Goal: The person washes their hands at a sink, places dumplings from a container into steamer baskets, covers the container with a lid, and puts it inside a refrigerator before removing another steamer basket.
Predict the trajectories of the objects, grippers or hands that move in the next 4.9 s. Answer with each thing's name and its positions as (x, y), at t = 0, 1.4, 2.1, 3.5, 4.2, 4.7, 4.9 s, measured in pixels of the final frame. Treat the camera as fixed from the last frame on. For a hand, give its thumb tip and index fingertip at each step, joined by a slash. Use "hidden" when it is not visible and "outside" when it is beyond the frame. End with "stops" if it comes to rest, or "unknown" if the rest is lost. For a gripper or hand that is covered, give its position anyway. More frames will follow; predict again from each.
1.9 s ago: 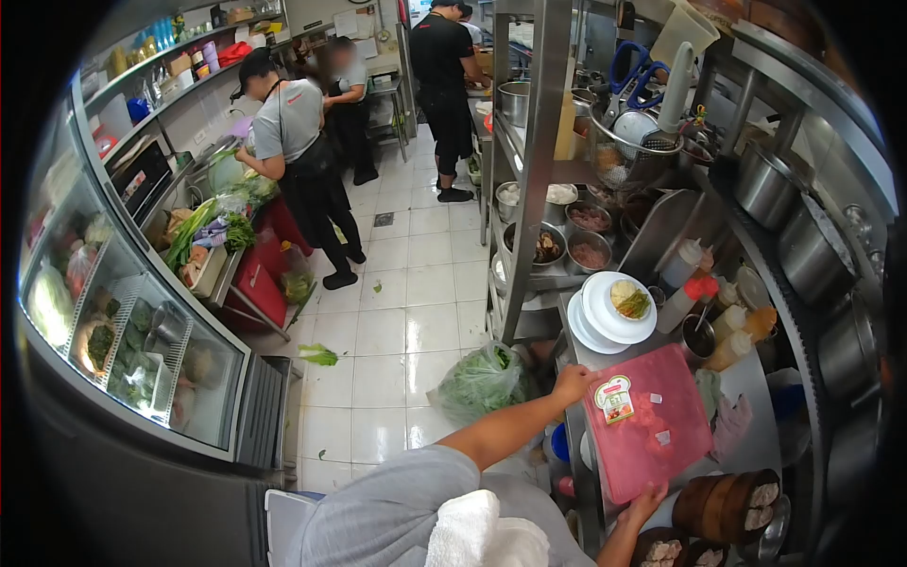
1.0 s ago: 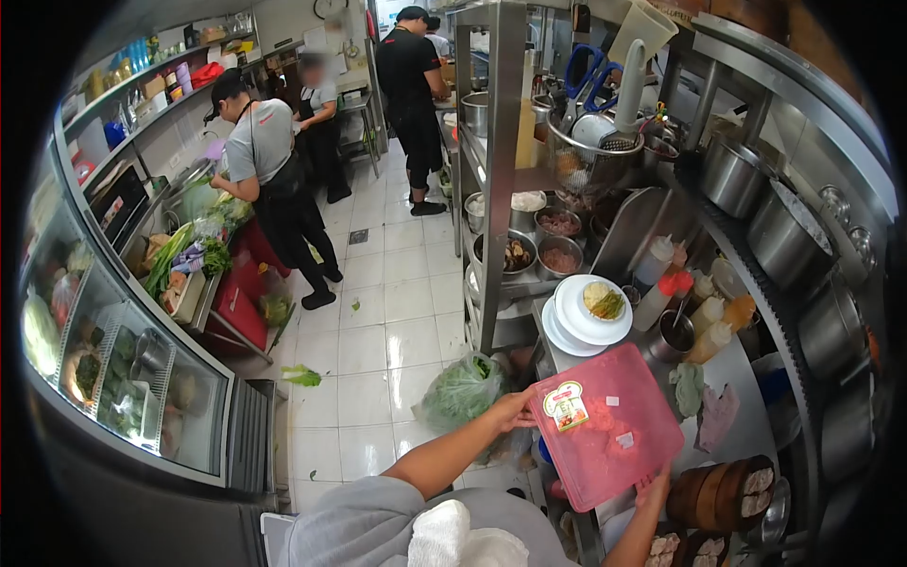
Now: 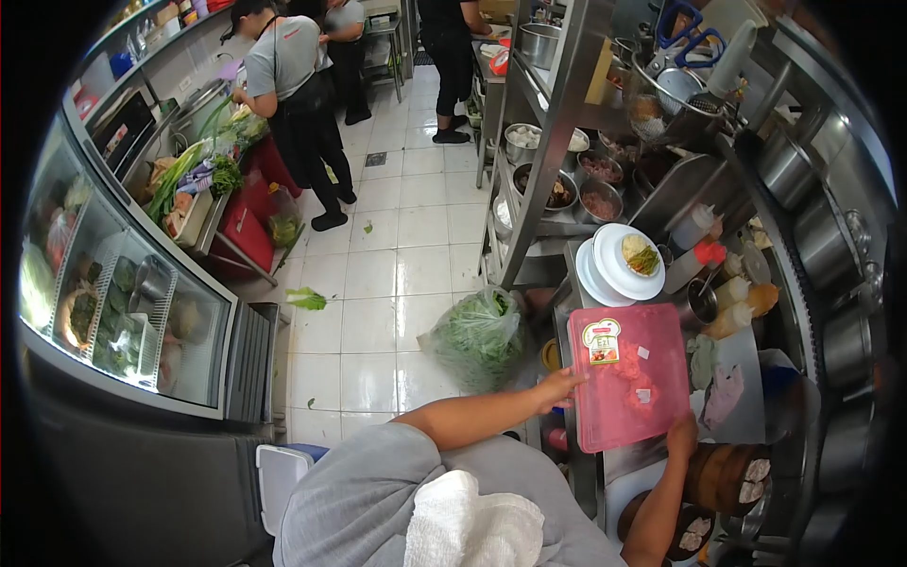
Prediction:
plastic container with pink lid: (629, 376) (641, 376) (658, 382) (678, 423) (678, 423) (654, 397) (641, 404)
left hand: (589, 375)/(586, 369) (590, 445)/(588, 428) (595, 417)/(592, 413) (517, 442)/(517, 440) (672, 455)/(665, 434) (606, 427)/(601, 418) (587, 422)/(590, 419)
right hand: (678, 411)/(683, 409) (674, 414)/(684, 418) (666, 430)/(686, 424) outside (743, 534)/(735, 512) (734, 562)/(730, 547) outside/(698, 556)

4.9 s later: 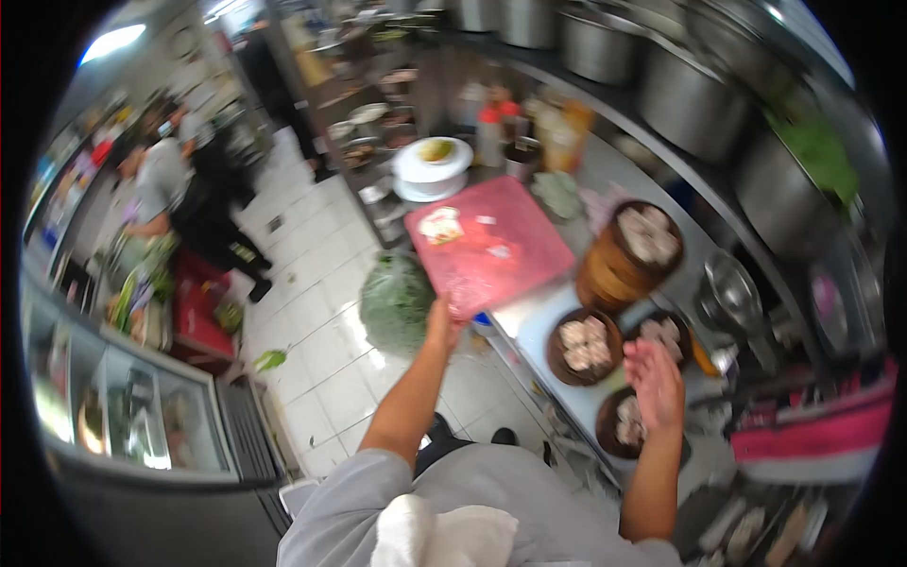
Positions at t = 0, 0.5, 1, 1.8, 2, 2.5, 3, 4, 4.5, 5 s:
plastic container with pink lid: (489, 247) (440, 269) (332, 427) outside outside outside outside hidden hidden hidden
left hand: (451, 287)/(458, 286) (406, 329)/(408, 317) (334, 499)/(331, 477) outside outside outside unknown
right hand: (661, 349)/(641, 341) (513, 415)/(499, 416) (469, 406)/(447, 414) (389, 561)/(384, 559) outside/(388, 565) outside/(413, 565) outside outside unknown

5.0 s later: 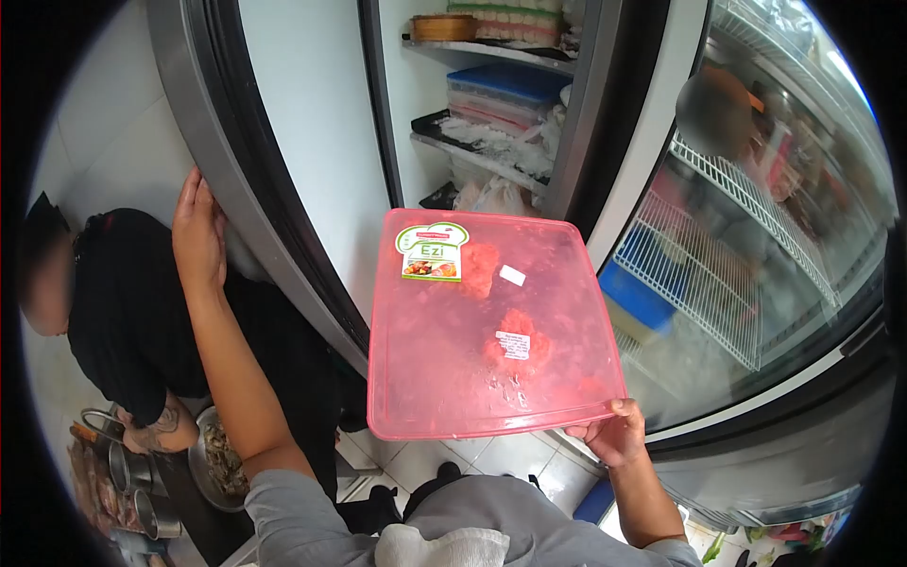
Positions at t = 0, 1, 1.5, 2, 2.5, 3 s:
plastic container with pink lid: (493, 326) (441, 156) (469, 36) outside outside outside
solid steel refrigerator door: (291, 177) (242, 146) (336, 72) stops
left hand: (204, 173)/(207, 158) (189, 184)/(202, 168) (368, 189)/(344, 134) outside outside outside
right hand: (618, 399)/(585, 374) (627, 225)/(578, 203) (606, 64)/(563, 64) outside/(564, 1) (569, 175)/(563, 151) (580, 186)/(579, 170)

